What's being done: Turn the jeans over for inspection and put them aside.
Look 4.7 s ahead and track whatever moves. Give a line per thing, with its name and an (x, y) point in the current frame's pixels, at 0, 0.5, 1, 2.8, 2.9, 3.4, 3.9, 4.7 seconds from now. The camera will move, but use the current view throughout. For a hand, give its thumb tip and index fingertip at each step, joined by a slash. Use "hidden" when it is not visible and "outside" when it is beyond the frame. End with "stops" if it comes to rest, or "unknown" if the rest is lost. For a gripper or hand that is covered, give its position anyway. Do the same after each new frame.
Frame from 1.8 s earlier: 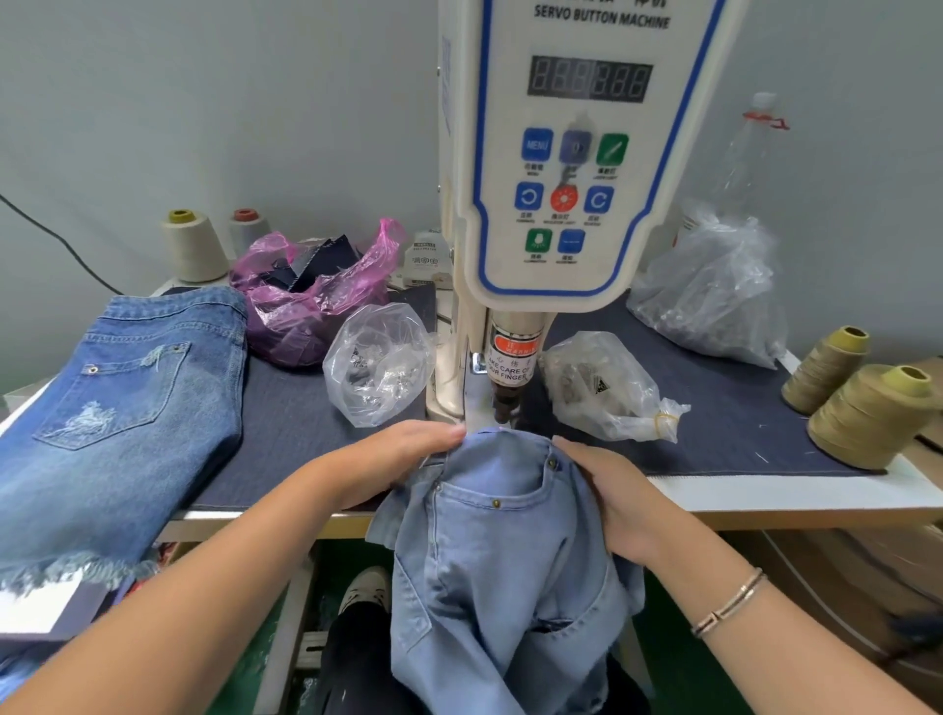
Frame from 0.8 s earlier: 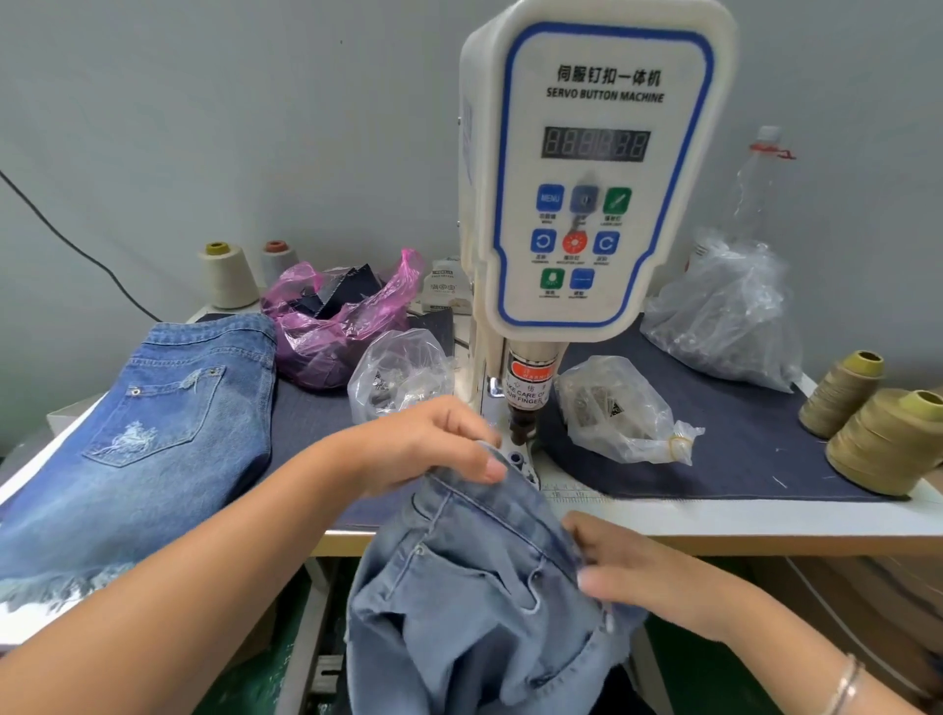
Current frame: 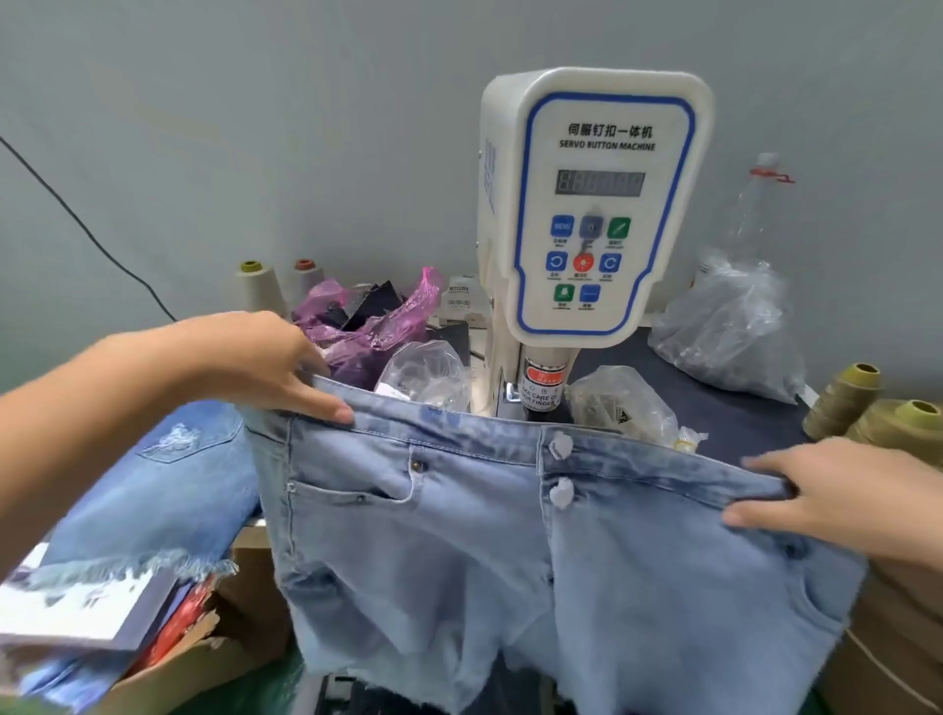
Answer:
light blue denim shorts: (538, 553) (475, 585) (149, 559) (80, 400) stops
left hand: (357, 418)/(306, 395) (477, 353)/(433, 395) (258, 386)/(320, 390) unknown
right hand: (729, 525)/(718, 474) (556, 430)/(520, 462) (420, 610)/(462, 453) unknown

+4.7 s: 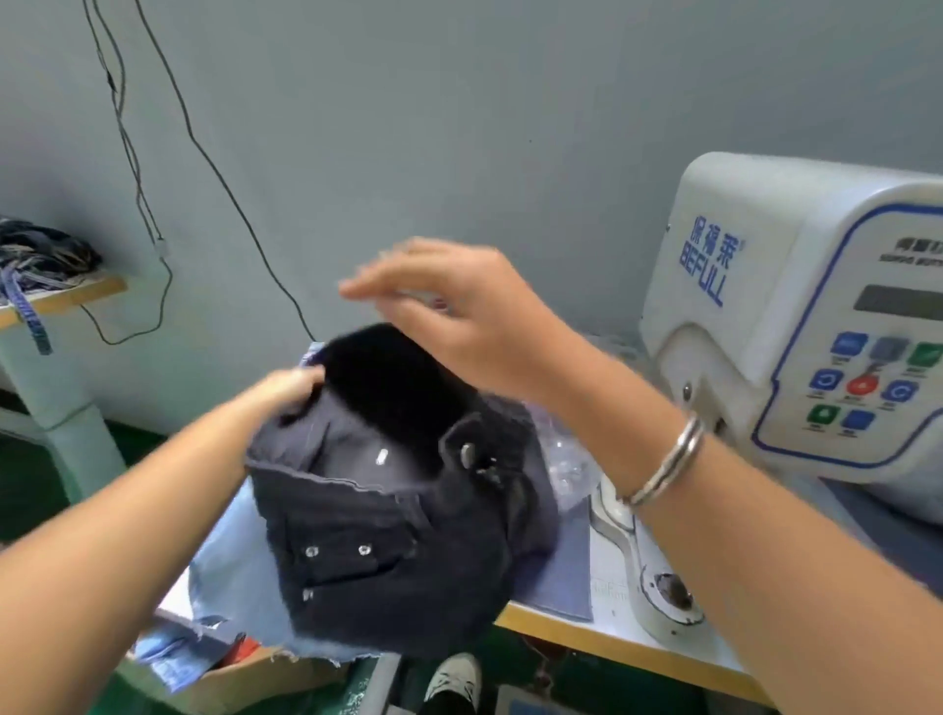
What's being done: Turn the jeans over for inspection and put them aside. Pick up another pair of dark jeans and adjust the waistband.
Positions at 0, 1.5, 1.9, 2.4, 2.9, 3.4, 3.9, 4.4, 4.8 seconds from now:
dark grey denim shorts: (398, 509) (371, 472) (355, 489) stops
navy fabric strip with pointed end: hidden hidden hidden (489, 333) (482, 373) (458, 404) (412, 461) (422, 462) (423, 437)
navy fabric strip: hidden hidden hidden hidden hidden (492, 423) (501, 425) (507, 337) (485, 379)
left hand: (317, 375)/(315, 395) (450, 375)/(451, 354) (501, 363)/(484, 350) (486, 309)/(488, 305) (491, 318)/(500, 306) (436, 349)/(462, 361) (404, 400)/(406, 404) (449, 400)/(452, 375) (452, 431)/(448, 402)
right hand: (384, 298)/(357, 290) (397, 541)/(410, 468) (400, 537)/(408, 473) (398, 540)/(412, 465) (531, 426)/(526, 414) (508, 397)/(503, 387) (534, 405)/(517, 357) (518, 359)/(509, 307) (519, 366)/(496, 357)

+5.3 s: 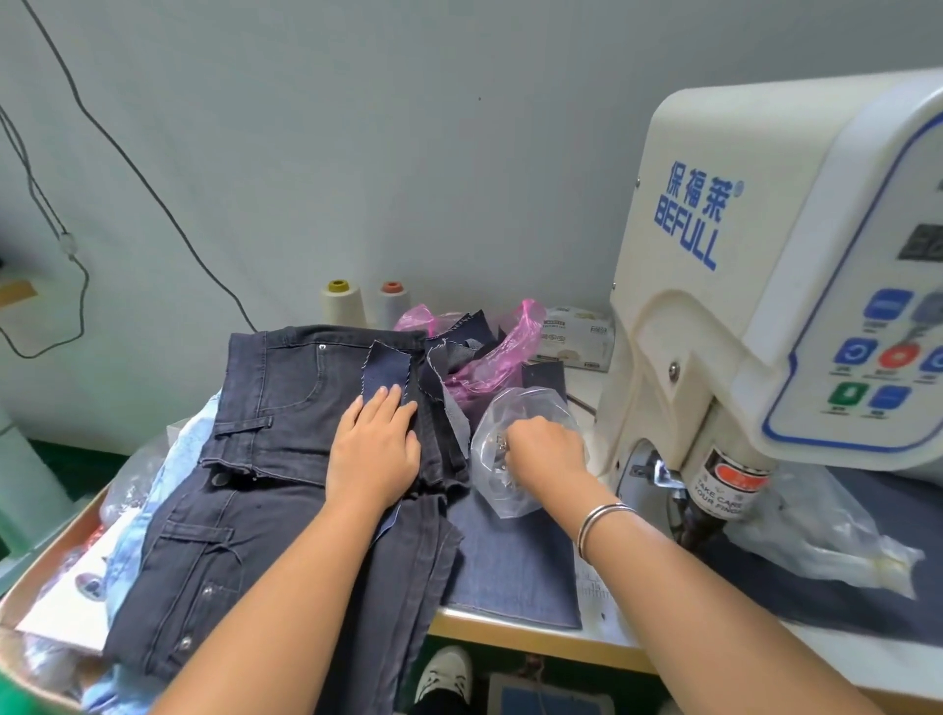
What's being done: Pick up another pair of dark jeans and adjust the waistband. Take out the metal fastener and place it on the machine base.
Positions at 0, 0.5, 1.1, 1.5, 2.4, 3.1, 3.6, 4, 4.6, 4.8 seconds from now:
small silver fastener: hidden hidden (711, 569) (687, 556) (676, 554) (678, 562) stops
left hand: (406, 430)/(406, 400) (405, 429)/(405, 401) (499, 452)/(509, 425) (505, 492)/(508, 471) stops
right hand: (525, 451)/(519, 443) (506, 445)/(508, 450) (705, 578)/(705, 579) (684, 555)/(685, 552) (678, 557)/(665, 543) (775, 505)/(770, 506) (766, 525)/(770, 505) (782, 522)/(775, 502) (771, 521)/(782, 497) (772, 514)/(779, 511)

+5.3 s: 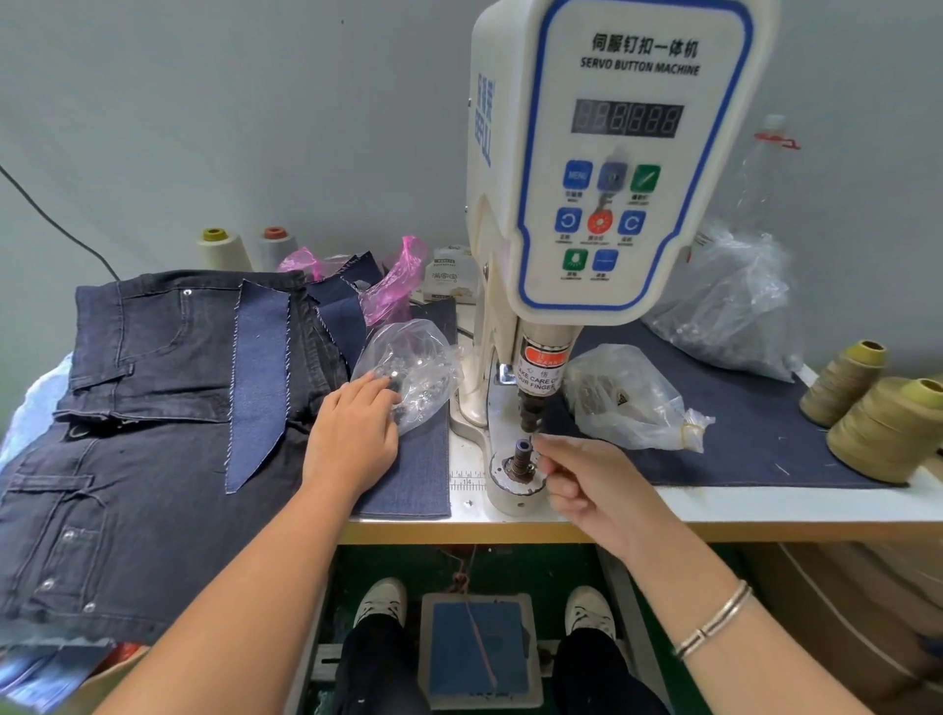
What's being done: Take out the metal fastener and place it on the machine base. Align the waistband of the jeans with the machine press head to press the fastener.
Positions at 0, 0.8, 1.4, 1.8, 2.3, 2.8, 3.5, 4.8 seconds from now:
dark grey denim shorts: (155, 450) (155, 450) (155, 450) (155, 450) (195, 465) (204, 463) (214, 447) (552, 574)
navy fabric strip with pointed end: (259, 380) (259, 380) (259, 380) (259, 380) (263, 386) (268, 388) (296, 366) (537, 485)
left hand: (388, 417)/(393, 398) (386, 419)/(393, 400) (387, 417)/(393, 399) (378, 383)/(397, 362) (256, 333)/(236, 341) (287, 341)/(264, 341) (287, 328)/(293, 286) (442, 482)/(411, 461)
right hand: (530, 443)/(534, 457) (527, 430)/(522, 443) (540, 418)/(514, 428) (494, 472)/(478, 457) (309, 421)/(310, 419) (278, 419)/(293, 406) (296, 383)/(315, 394) (605, 481)/(593, 474)

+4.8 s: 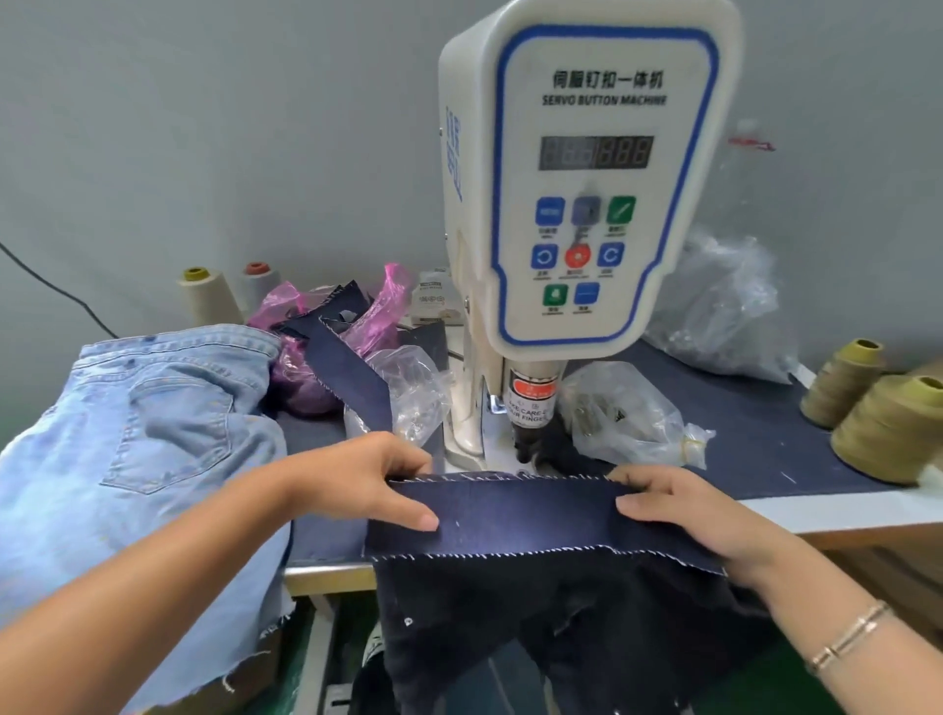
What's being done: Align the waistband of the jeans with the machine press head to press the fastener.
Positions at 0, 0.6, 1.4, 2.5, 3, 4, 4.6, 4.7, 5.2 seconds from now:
dark grey denim shorts: (560, 619) (592, 586) (603, 581) (620, 583) (627, 587) (622, 590) (622, 591) (622, 592) (542, 616)
navy fabric strip with pointed end: (538, 519) (575, 484) (590, 475) (598, 476) (601, 474) (600, 474) (598, 474) (598, 477) (555, 522)
small brass fastener cap: hidden hidden hidden hidden hidden hidden (520, 476) (519, 478) (458, 489)
left hand: (439, 525)/(405, 504) (489, 477)/(484, 494) (490, 475)/(498, 477) (498, 487)/(492, 472) (501, 485)/(497, 470) (497, 485)/(474, 468) (497, 489)/(494, 462) (498, 490)/(501, 457) (453, 467)/(449, 444)
right hand: (608, 511)/(595, 504) (659, 472)/(634, 459) (671, 477)/(646, 470) (674, 467)/(646, 459) (675, 466)/(650, 457) (670, 461)/(655, 456) (667, 460)/(650, 455) (667, 462)/(651, 456) (631, 521)/(632, 523)

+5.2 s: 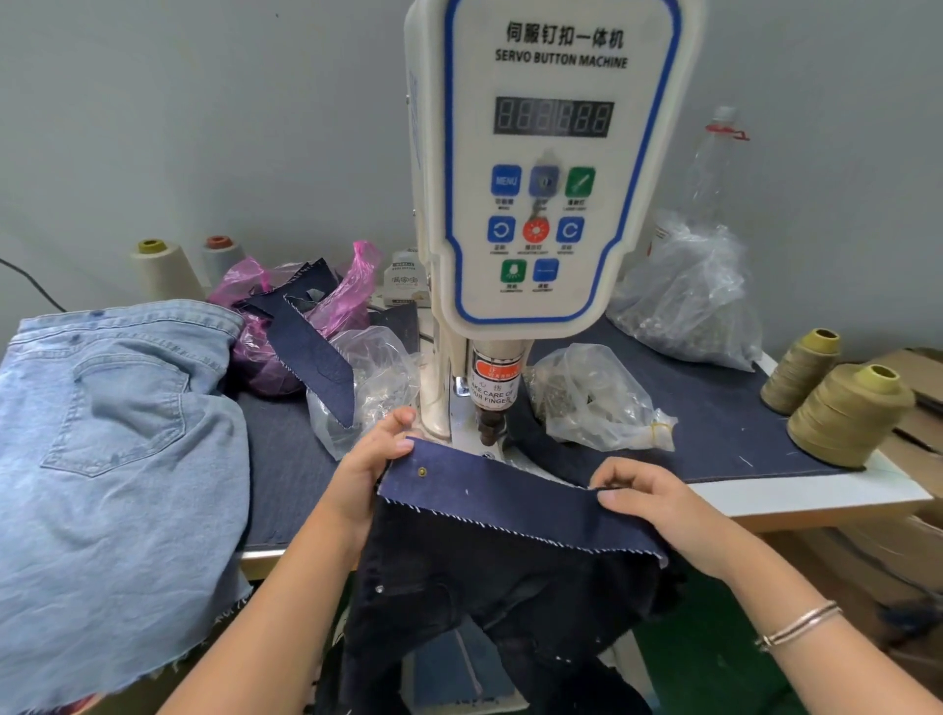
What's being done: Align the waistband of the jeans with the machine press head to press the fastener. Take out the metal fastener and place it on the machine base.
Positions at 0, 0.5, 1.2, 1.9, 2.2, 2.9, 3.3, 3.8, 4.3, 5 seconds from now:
dark grey denim shorts: (501, 597) (410, 604) (406, 616) (401, 615) (399, 616) (400, 618) (405, 619) (404, 608) (397, 610) (398, 604)
navy fabric strip with pointed end: (519, 504) (455, 526) (461, 539) (460, 536) (460, 538) (458, 543) (405, 515) (448, 555) (438, 550) (435, 550)
small brass fastener cap: (421, 472) (380, 469) (386, 475) (386, 476) (387, 476) (387, 479) hidden hidden hidden hidden
left hand: (417, 450)/(414, 427) (371, 445)/(364, 426) (377, 451)/(371, 436) (379, 452)/(372, 437) (379, 451)/(371, 436) (374, 453)/(377, 432) (394, 447)/(397, 415) (385, 454)/(383, 471) (388, 449)/(386, 470) (388, 453)/(377, 471)
right hand: (593, 504)/(593, 505) (587, 392)/(582, 394) (581, 397)/(575, 395) (506, 450)/(527, 473) (487, 449)/(490, 459) (494, 440)/(487, 451) (398, 482)/(376, 484) (378, 412)/(380, 403) (378, 386)/(365, 387) (351, 386)/(341, 381)

